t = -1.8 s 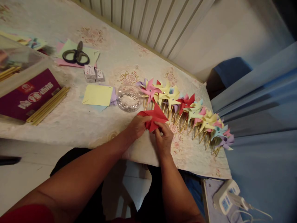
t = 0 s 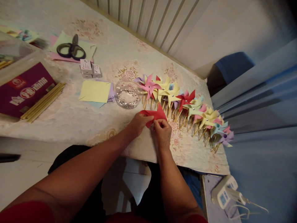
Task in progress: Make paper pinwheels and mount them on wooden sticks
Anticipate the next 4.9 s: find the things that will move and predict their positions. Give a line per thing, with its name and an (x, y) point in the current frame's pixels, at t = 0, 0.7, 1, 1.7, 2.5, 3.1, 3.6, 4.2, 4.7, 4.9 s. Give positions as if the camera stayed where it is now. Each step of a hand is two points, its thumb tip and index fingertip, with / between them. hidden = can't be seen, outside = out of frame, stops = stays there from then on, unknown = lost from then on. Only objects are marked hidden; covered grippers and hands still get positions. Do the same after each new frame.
red paper pinwheel: (155, 116) (157, 125) (158, 127) (162, 120) (156, 119) (150, 113) (151, 113) stops
left hand: (155, 118)/(154, 118) (156, 127)/(153, 127) (156, 128)/(153, 128) (158, 118)/(160, 118) (157, 120)/(157, 120) (150, 112)/(149, 112) (151, 113)/(148, 115) (151, 115)/(149, 117) (153, 117)/(152, 119) (154, 118)/(151, 120)
right hand: (154, 120)/(154, 124) (158, 125)/(157, 123) (156, 127)/(158, 128) (164, 120)/(165, 120) (156, 119)/(157, 121) (159, 122)/(157, 118) (155, 122)/(152, 119) (152, 123)/(149, 120) (155, 119)/(154, 122) (155, 119)/(154, 123)

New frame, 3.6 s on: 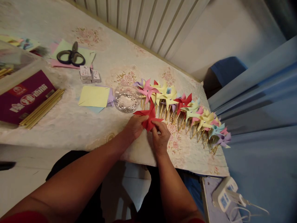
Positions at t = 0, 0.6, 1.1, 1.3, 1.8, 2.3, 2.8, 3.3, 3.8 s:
left hand: (150, 117)/(147, 118) (150, 119)/(148, 121) (152, 121)/(150, 122) (152, 121)/(150, 124) stops
right hand: (154, 126)/(150, 122) (151, 126)/(148, 123) (154, 123)/(153, 126) stops

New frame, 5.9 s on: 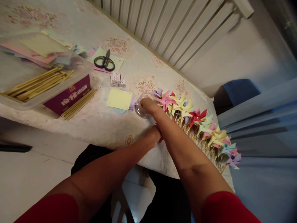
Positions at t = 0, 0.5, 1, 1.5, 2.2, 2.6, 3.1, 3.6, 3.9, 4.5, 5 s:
right hand: (144, 107)/(142, 108) (176, 129)/(176, 129) (174, 133)/(173, 135) (171, 131)/(169, 134) (170, 131)/(169, 134) (171, 131)/(170, 133) (172, 131)/(170, 133) (172, 131)/(173, 131) (171, 131)/(172, 132) (170, 132)/(170, 133) (170, 132)/(169, 131)

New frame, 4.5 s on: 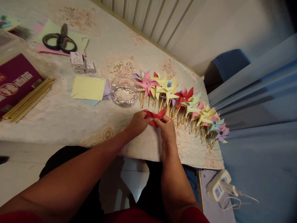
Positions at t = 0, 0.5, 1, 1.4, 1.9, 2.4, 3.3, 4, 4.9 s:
right hand: (154, 119)/(155, 120) (153, 119)/(153, 118) (154, 119)/(154, 119) (153, 119)/(152, 118) (153, 120)/(153, 120) (153, 119)/(152, 119) (160, 114)/(159, 118) (159, 116)/(158, 119) (157, 116)/(157, 119)

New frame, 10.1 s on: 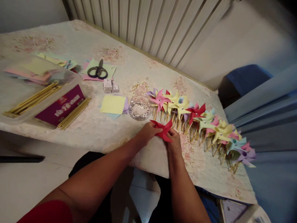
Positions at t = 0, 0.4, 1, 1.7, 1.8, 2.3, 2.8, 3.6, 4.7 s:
red paper pinwheel: (163, 130) (163, 130) (163, 130) (163, 130) (163, 130) (163, 130) (163, 130) (163, 130) (151, 128)
right hand: (162, 130)/(162, 130) (160, 131)/(160, 128) (161, 131)/(161, 129) (163, 130)/(163, 129) (163, 131)/(164, 129) (163, 130)/(164, 129) (163, 130)/(164, 129) (163, 130)/(163, 129) (148, 131)/(146, 129)

